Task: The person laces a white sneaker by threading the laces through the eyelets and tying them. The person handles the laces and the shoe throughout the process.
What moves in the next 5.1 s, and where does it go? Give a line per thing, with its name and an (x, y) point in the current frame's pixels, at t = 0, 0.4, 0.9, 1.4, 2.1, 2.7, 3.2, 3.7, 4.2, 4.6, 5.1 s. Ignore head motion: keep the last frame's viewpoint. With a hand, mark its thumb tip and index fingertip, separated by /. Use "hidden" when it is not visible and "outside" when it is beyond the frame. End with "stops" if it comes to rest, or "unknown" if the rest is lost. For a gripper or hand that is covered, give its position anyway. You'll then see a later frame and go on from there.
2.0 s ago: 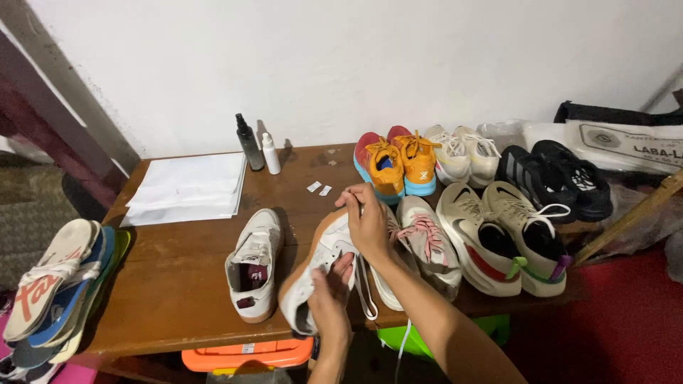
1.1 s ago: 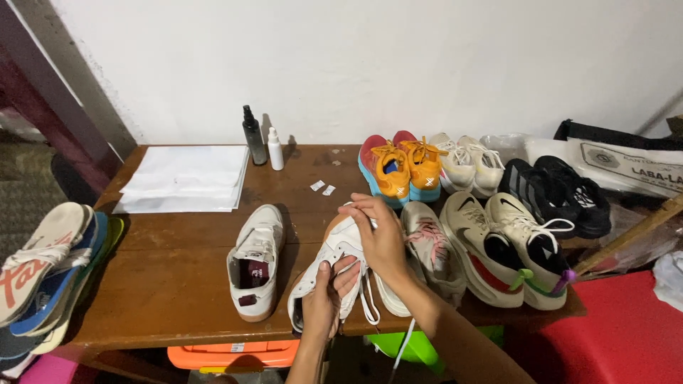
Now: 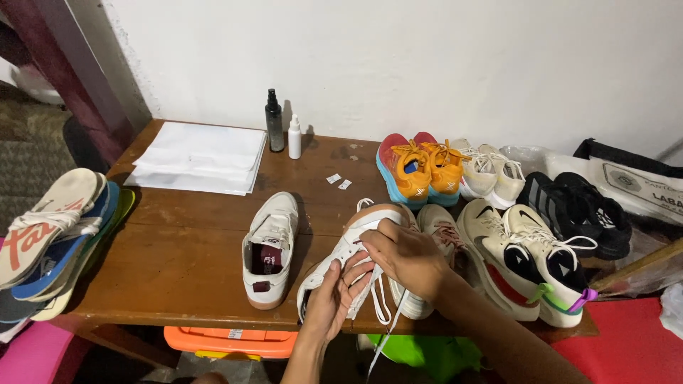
white sneaker with gum sole: (347, 254) (348, 254) (346, 251) (347, 253) (339, 251) (339, 251) (346, 254) (346, 256) (341, 258) (334, 263) (332, 264)
white shoelace: (393, 318) (400, 319) (397, 315) (388, 315) (383, 326) (379, 331) (386, 338) (361, 266) (348, 266) (359, 262) (346, 269)
left hand: (336, 261)/(361, 253) (335, 260)/(358, 254) (339, 263)/(362, 254) (355, 267)/(361, 254) (349, 258)/(347, 246) (339, 259)/(350, 249) (337, 268)/(354, 264) (347, 268)/(350, 257) (333, 280)/(344, 275) (319, 291)/(331, 274) (312, 277)/(327, 270)
right hand: (368, 248)/(367, 240) (374, 251)/(369, 238) (384, 250)/(367, 241) (368, 252)/(355, 242) (353, 251)/(344, 239) (360, 255)/(358, 253) (360, 261)/(362, 267) (362, 262)/(367, 270) (359, 270)/(356, 277) (372, 263)/(370, 267) (364, 268)/(359, 274)

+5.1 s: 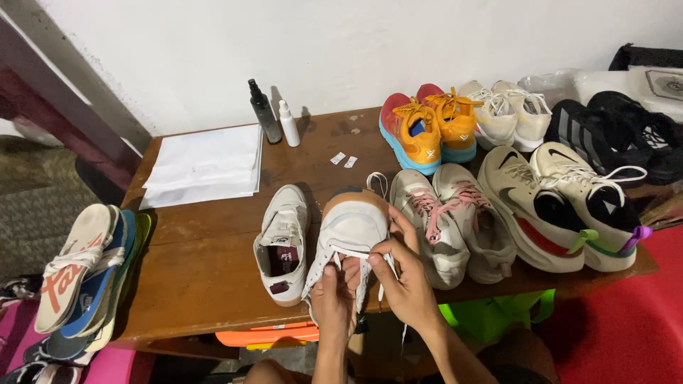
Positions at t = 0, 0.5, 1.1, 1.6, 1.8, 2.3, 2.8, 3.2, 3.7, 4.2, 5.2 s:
white sneaker with gum sole: (348, 250) (350, 248) (348, 248) (347, 248) (346, 252) (344, 250) (346, 252) (343, 250) (360, 242) (358, 244) (344, 238)
white shoelace: (361, 255) (363, 254) (360, 255) (360, 255) (359, 259) (356, 257) (356, 260) (355, 261) (367, 255) (372, 263) (359, 261)
left hand: (329, 267)/(345, 256) (342, 269)/(348, 266) (332, 266)/(345, 257) (342, 271)/(351, 267) (339, 283)/(350, 278) (330, 267)/(342, 262) (337, 283)/(343, 294) (328, 271)/(342, 264) (338, 271)/(350, 262) (334, 275)/(348, 263) (309, 261)/(339, 241)
right hand: (373, 256)/(371, 262) (376, 254)/(375, 261) (374, 257)/(369, 265) (372, 255)/(369, 264) (371, 260)/(372, 268) (370, 261)/(366, 266) (370, 262)/(370, 269) (370, 264)/(368, 267) (347, 291)/(355, 288) (372, 354)/(374, 362) (354, 206)/(350, 176)

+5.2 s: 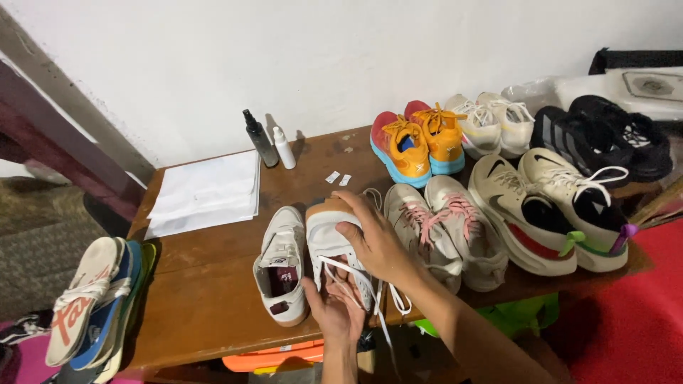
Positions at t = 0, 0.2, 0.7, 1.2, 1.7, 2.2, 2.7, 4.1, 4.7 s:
white sneaker with gum sole: (336, 254) (333, 249) (326, 246) (328, 243) (340, 240) (340, 243) (336, 252) (345, 243) (350, 242)
white shoelace: (354, 275) (356, 270) (341, 260) (341, 254) (348, 256) (351, 262) (346, 270) (348, 256) (355, 259)
left hand: (305, 278)/(334, 257) (314, 271)/(330, 260) (308, 272)/(338, 251) (311, 270)/(334, 246) (318, 268)/(344, 241) (318, 275)/(349, 253) (313, 274)/(336, 251) (326, 269)/(348, 248) (322, 265)/(347, 243)
right hand: (340, 222)/(336, 195) (341, 219)/(337, 188) (335, 288)/(334, 278) (338, 276)/(339, 277) (354, 281)/(355, 284) (356, 291)/(357, 293) (355, 301)/(344, 290) (341, 281)/(352, 266) (365, 280)/(367, 281)

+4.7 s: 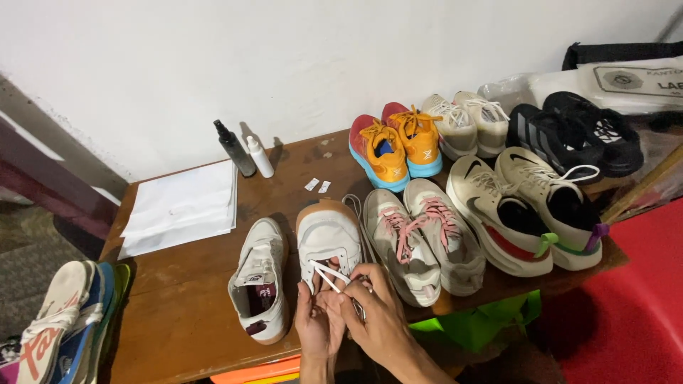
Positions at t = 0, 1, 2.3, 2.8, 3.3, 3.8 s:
white sneaker with gum sole: (329, 256) (313, 251) stops
white shoelace: (333, 275) (341, 294) (343, 300) stops
left hand: (301, 282)/(326, 257) (290, 282)/(306, 258) (295, 279)/(309, 253) stops
right hand: (343, 296)/(346, 297) (372, 327)/(374, 342) (381, 344)/(388, 364) (382, 348)/(389, 365) (386, 350)/(391, 366) (390, 355)/(390, 367)

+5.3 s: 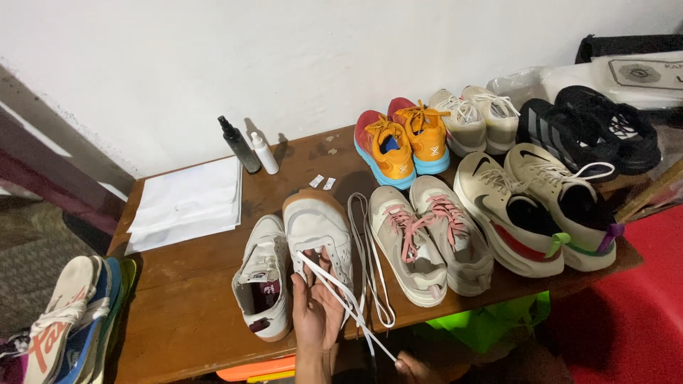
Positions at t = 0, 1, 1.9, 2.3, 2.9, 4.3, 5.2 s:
white shoelace: (348, 302) (360, 296) (336, 291) (321, 274) (332, 277) (340, 287) (342, 294)
left hand: (295, 276)/(310, 251) (291, 279)/(314, 250) (296, 278)/(315, 250) (301, 279)/(327, 251) (303, 281)/(321, 251) (300, 280)/(325, 250) (291, 280)/(310, 251)
right hand: (396, 361)/(402, 371) (409, 372)/outside (368, 348)/(358, 336) (327, 297)/(324, 278) (340, 286)/(342, 283) (353, 302)/(354, 313) (386, 348)/(380, 357)

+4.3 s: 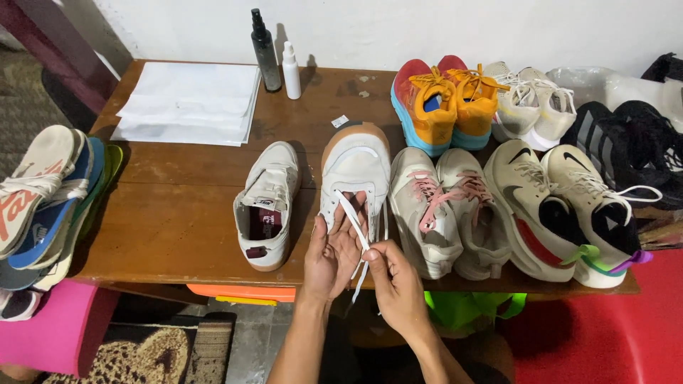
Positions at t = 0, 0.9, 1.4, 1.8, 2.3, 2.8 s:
white shoelace: (360, 235) (351, 243) (351, 246) (352, 249) (352, 250) (346, 258)
left hand: (321, 217)/(353, 193) (311, 213)/(338, 189) (314, 214)/(342, 190) (315, 214)/(342, 190) (317, 215)/(345, 191) (313, 216)/(339, 192)
right hand: (371, 254)/(366, 264) (385, 305)/(374, 312) (380, 313)/(372, 321) (380, 318)/(372, 327) (376, 320)/(369, 327) (373, 316)/(362, 317)

